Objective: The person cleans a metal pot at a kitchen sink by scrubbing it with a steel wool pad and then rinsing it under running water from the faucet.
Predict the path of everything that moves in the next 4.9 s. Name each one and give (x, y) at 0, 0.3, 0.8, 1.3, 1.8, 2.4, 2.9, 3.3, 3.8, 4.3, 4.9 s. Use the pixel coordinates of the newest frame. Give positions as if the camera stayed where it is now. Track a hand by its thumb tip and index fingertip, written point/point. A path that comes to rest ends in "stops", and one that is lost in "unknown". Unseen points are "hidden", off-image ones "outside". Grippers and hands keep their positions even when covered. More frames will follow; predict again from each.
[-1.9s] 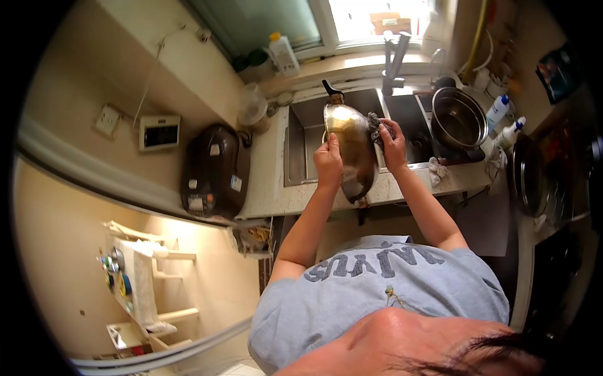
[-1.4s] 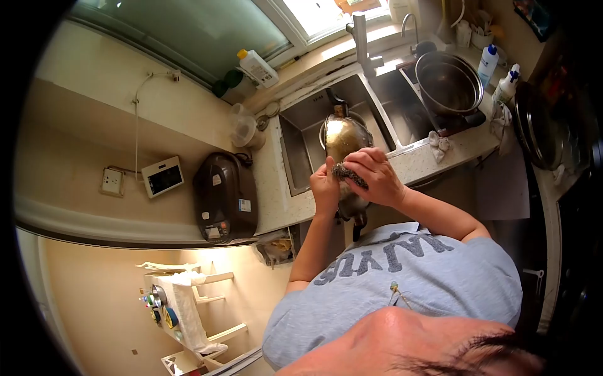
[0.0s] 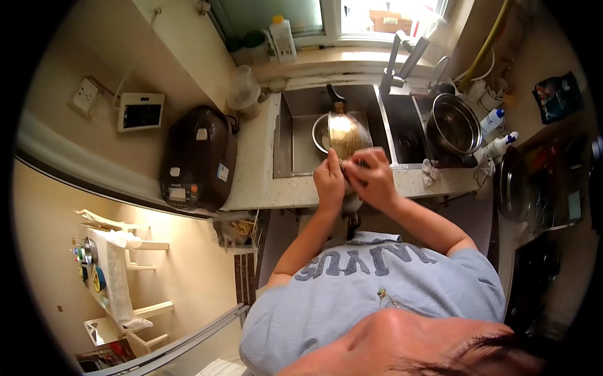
steel wool pad: (352, 165) (348, 160) (360, 172) (359, 173) (360, 158) (361, 146) (358, 156) (369, 139) (364, 134) (350, 135) (352, 132)
left hand: (330, 150)/(339, 171) (327, 149)/(339, 166) (331, 143)/(345, 156) (328, 134)/(342, 144) (330, 138)/(344, 141) (334, 142)/(349, 148) (337, 146)/(351, 153) (341, 148)/(354, 158) (343, 150)/(354, 159) (346, 156)/(353, 168) (352, 157)/(358, 168)
right hand: (350, 170)/(346, 166) (351, 161)/(348, 155) (354, 173)/(349, 167) (354, 174)/(350, 168) (360, 160)/(355, 153) (357, 146)/(356, 144) (353, 153)/(352, 151) (364, 135)/(364, 134) (359, 132)/(361, 133) (344, 134)/(348, 134) (345, 123)/(350, 123)

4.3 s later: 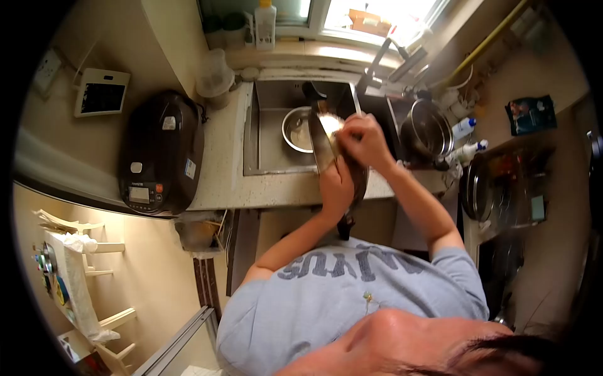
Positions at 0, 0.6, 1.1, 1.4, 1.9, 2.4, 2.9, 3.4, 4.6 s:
steel pot with black handles: (339, 155) (338, 155) (341, 155) (340, 157) (337, 154) (336, 160) (338, 154) (339, 151) (341, 141)
steel wool pad: (347, 136) (347, 132) (343, 115) (336, 123) (347, 159) (349, 156) (349, 189) (349, 187) (346, 182)
left hand: (341, 157)/(345, 170) (348, 159)/(351, 170) (350, 162)/(351, 174) (347, 163)/(350, 173) (317, 139)/(333, 139) (322, 121)/(328, 123) (316, 111)/(322, 116) (327, 107)/(335, 113) (324, 105)/(331, 112)
right hand: (341, 135)/(344, 134) (340, 122)/(344, 123) (336, 114)/(339, 114) (328, 121)/(328, 122) (339, 154)/(336, 150) (338, 148)/(338, 147) (341, 180)/(341, 180) (340, 182)/(339, 178) (338, 174)/(340, 175)

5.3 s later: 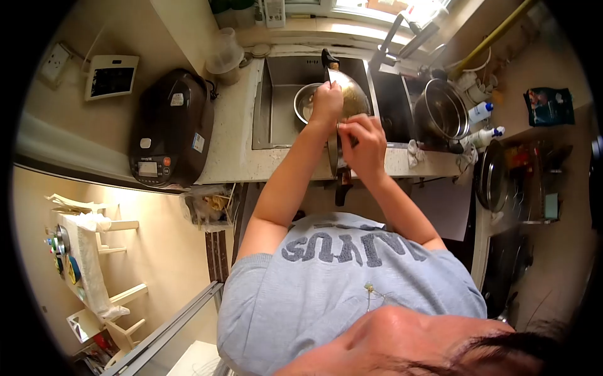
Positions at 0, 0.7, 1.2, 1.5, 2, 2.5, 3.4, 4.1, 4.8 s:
steel pot with black handles: (349, 113) (347, 120) (349, 122) (351, 121) (351, 119) (357, 103) (332, 89) (328, 88) (324, 80)
steel wool pad: (351, 136) (370, 115) (372, 113) (369, 155) (362, 173) (360, 136) (340, 78) (332, 65) (327, 77)
left hand: (335, 81)/(341, 88) (344, 85)/(351, 89) (344, 88)/(346, 91) (341, 83)/(344, 91) (339, 113)/(344, 121) (339, 98)/(338, 112) (318, 73)/(325, 83) (323, 70)/(327, 74) (334, 118)/(318, 93)
right hand: (343, 129)/(345, 133) (367, 107)/(366, 110) (370, 105)/(373, 109) (363, 155)/(368, 150) (350, 173)/(359, 166) (353, 136)/(357, 129) (336, 78)/(336, 76) (328, 61)/(330, 62) (322, 79)/(325, 78)

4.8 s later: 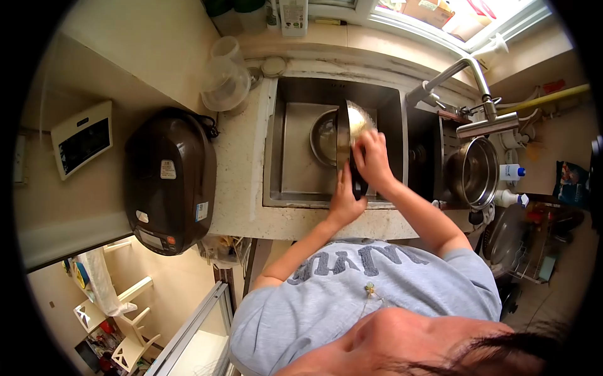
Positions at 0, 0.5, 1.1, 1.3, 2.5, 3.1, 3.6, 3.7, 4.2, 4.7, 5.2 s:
steel pot with black handles: (356, 139) (354, 143) (341, 129) (342, 129) (341, 122) (344, 128) (329, 131) (330, 130) (333, 130) (328, 132) (334, 134)
steel wool pad: (361, 142) (351, 101) (365, 119) (367, 123) (333, 89) (339, 94) (347, 101) (349, 103) (357, 110) (343, 135) (357, 165)
left hand: (361, 193)/(345, 159) (349, 192)/(335, 160) (342, 171)/(323, 141) (344, 158)/(327, 136) (353, 150)/(329, 129) (351, 150)/(327, 130) (328, 157)/(312, 136) (328, 152)/(313, 133) (329, 135)/(316, 126) (327, 137)/(316, 126) (328, 128)/(315, 120)
right hand: (354, 144)/(359, 143) (353, 97)/(356, 99) (335, 133)/(336, 131) (364, 120)/(364, 118) (329, 91)/(327, 87) (333, 97)/(331, 92) (340, 137)/(340, 135) (340, 144)/(342, 141) (358, 116)/(358, 102) (343, 143)/(340, 127) (351, 175)/(349, 162)

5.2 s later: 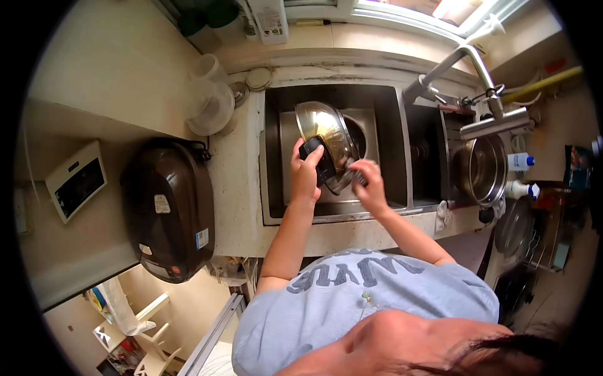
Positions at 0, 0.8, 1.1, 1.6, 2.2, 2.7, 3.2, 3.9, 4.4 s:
steel pot with black handles: (326, 144) (328, 135) (341, 129) (331, 134) (310, 146) (319, 148) (324, 150) (337, 158) (379, 173)
steel wool pad: (355, 173) (365, 141) (344, 169) (353, 177) (348, 132) (347, 124) (345, 111) hidden hidden
left hand: (317, 140)/(304, 131) (318, 125)/(314, 118) (333, 117)/(328, 112) (310, 124)/(311, 118) (271, 167)/(271, 145) (309, 169)/(295, 145) (317, 196)/(300, 161) (329, 231)/(349, 217) (353, 247)/(373, 243)
right hand: (351, 183)/(346, 171) (363, 138)/(363, 136) (347, 178)/(350, 164) (360, 184)/(357, 173) (344, 130)/(345, 126) (333, 120)/(330, 123) (348, 112)/(344, 106) (395, 112)/(368, 130) (424, 186)/(417, 181)

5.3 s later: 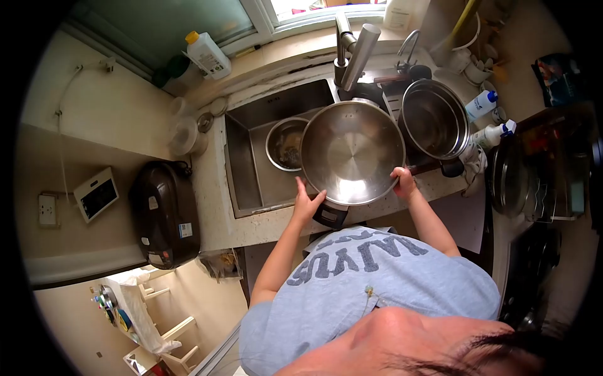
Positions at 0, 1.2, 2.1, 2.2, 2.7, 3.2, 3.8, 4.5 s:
steel pot with black handles: (352, 153) (351, 153) (351, 153) (352, 153) (351, 153) (353, 153) (311, 171) (324, 144)
left hand: (328, 192)/(306, 176) (330, 192)/(333, 197) (328, 191)/(332, 195) (329, 192)/(332, 195) (330, 192)/(332, 196) (331, 194)/(334, 196) (263, 204)/(268, 204) (281, 162)/(283, 171)
right hand: (392, 173)/(389, 167) (357, 73)/(358, 71) (352, 72)/(354, 67) (351, 71)/(353, 66) (352, 70)/(353, 65) (354, 78)/(358, 80) (342, 102)/(353, 107) (363, 84)/(371, 82)

